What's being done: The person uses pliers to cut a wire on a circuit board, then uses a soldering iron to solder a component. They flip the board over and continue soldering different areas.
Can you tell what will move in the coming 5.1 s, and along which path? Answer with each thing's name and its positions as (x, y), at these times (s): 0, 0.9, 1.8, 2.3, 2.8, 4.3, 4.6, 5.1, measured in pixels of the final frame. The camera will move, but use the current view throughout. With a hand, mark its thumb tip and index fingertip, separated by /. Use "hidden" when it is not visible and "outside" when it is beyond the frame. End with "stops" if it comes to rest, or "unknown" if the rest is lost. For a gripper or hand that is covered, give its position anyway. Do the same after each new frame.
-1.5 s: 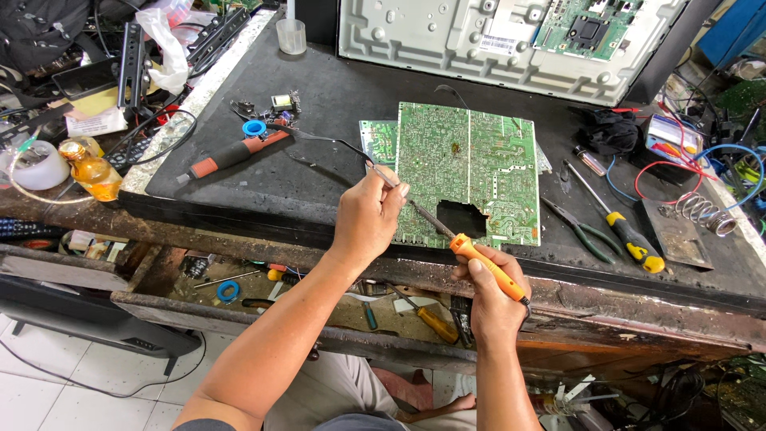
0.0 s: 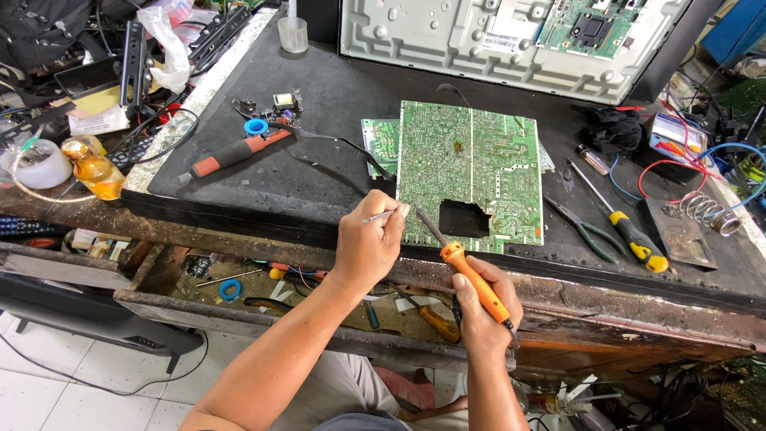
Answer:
orange soldering iron: (462, 265) (453, 271) (443, 273) (443, 271) (443, 279) stops
right hand: (460, 279)/(473, 262) (446, 284)/(463, 266) (430, 292)/(451, 269) (432, 288)/(452, 265) (431, 297)/(453, 273) (441, 295)/(460, 273) (443, 293)/(464, 273) (439, 294)/(457, 275)

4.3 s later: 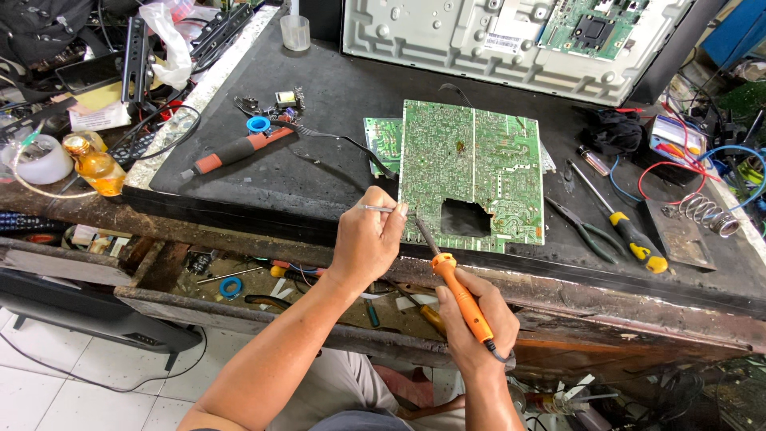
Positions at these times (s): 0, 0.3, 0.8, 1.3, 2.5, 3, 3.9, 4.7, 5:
orange soldering iron: (451, 277) (452, 276) (449, 277) (468, 274) (474, 268) (474, 266) (460, 270) (465, 265) (472, 262)
thin metal probe tool: (383, 210) (381, 208) (380, 205) (377, 206) (376, 207) (376, 204) (386, 194) (380, 178) (381, 181)
left hand: (403, 207)/(390, 216) (402, 207)/(389, 215) (402, 204)/(390, 214) (402, 204)/(391, 213) (401, 205)/(392, 210) (401, 202)/(392, 210) (407, 196)/(392, 198) (404, 186)/(397, 189) (405, 189)/(397, 192)
right hand: (441, 293)/(460, 272) (444, 292)/(464, 271) (439, 293)/(457, 273) (464, 285)/(478, 270) (478, 278)/(480, 264) (478, 276)/(480, 261) (456, 285)/(470, 265) (463, 278)/(476, 260) (474, 272)/(478, 257)

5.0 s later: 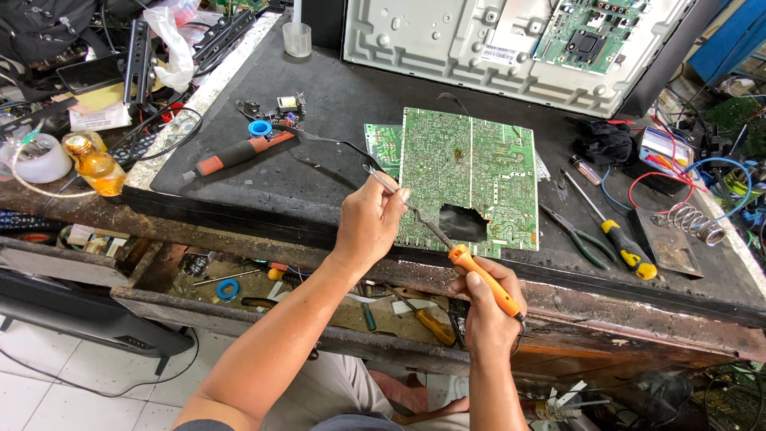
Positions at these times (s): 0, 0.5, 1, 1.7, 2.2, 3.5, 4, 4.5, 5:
thin metal probe tool: (385, 184) (378, 164) (322, 215) stops
red and black desoldering pump: (238, 153) (238, 153) (238, 153) (241, 159) (295, 188) (367, 169) (374, 181) (376, 188) (376, 190)
left hand: (406, 193)/(398, 197) (391, 179)/(387, 183) (327, 177)/(305, 178) (248, 166)/(251, 149) (311, 167)/(313, 167) (381, 171)/(385, 163) (387, 169)/(387, 166) (389, 176)/(387, 176) (390, 179)/(387, 178)

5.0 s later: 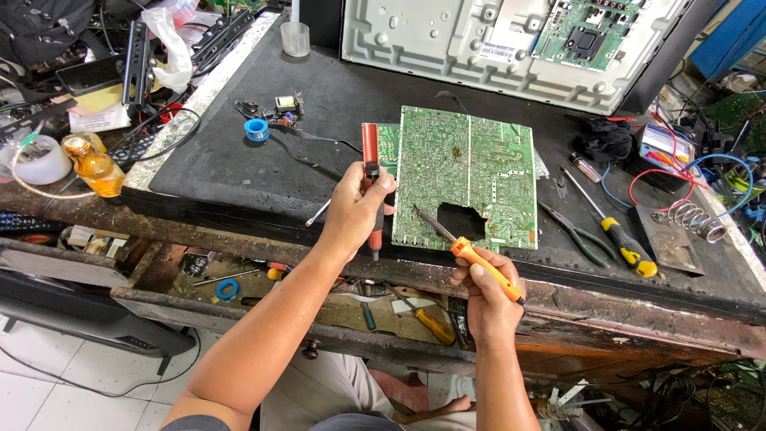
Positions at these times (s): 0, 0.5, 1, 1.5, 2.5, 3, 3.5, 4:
red and black desoldering pump: (373, 188) (359, 146) (403, 141) (413, 145) (351, 204) (372, 197) stops
left hand: (388, 178)/(386, 177) (379, 150)/(378, 141) (416, 150)/(417, 135) (424, 150)/(427, 143) (351, 179)/(368, 208) (393, 193)/(390, 194) (392, 197)/(391, 196) (392, 204)/(390, 202)

